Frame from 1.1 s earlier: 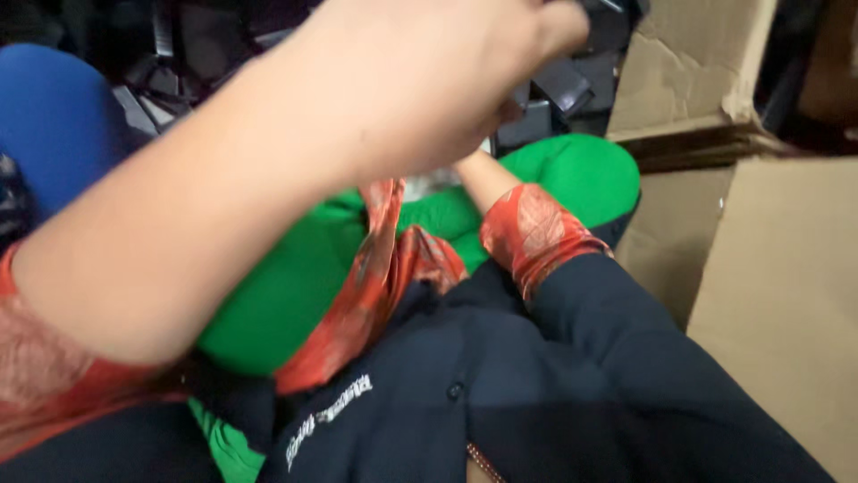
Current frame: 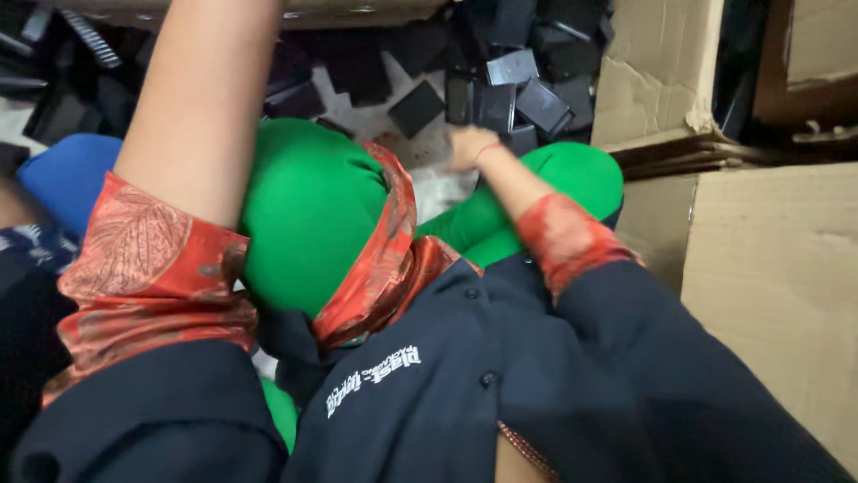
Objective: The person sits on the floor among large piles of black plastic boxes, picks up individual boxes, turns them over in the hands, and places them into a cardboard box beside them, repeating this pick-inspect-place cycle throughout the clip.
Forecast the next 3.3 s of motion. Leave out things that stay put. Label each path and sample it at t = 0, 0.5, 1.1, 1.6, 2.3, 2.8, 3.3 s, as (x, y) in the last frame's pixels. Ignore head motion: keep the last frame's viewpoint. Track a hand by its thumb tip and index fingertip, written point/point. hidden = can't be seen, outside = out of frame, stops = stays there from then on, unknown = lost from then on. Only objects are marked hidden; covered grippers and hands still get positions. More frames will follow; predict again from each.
black plastic box with ribbed edge: hidden (428, 206) (469, 83) (394, 109) (403, 129) (482, 59) (500, 74)
black plastic box: hidden hidden (460, 189) (450, 151) (435, 96) (515, 49) (543, 77)
right hand: (431, 157)/(442, 136) (424, 184)/(425, 179) (488, 90)/(485, 91) (431, 200)/(429, 182) (447, 115)/(447, 90) (509, 102)/(534, 42) (477, 139)/(522, 93)

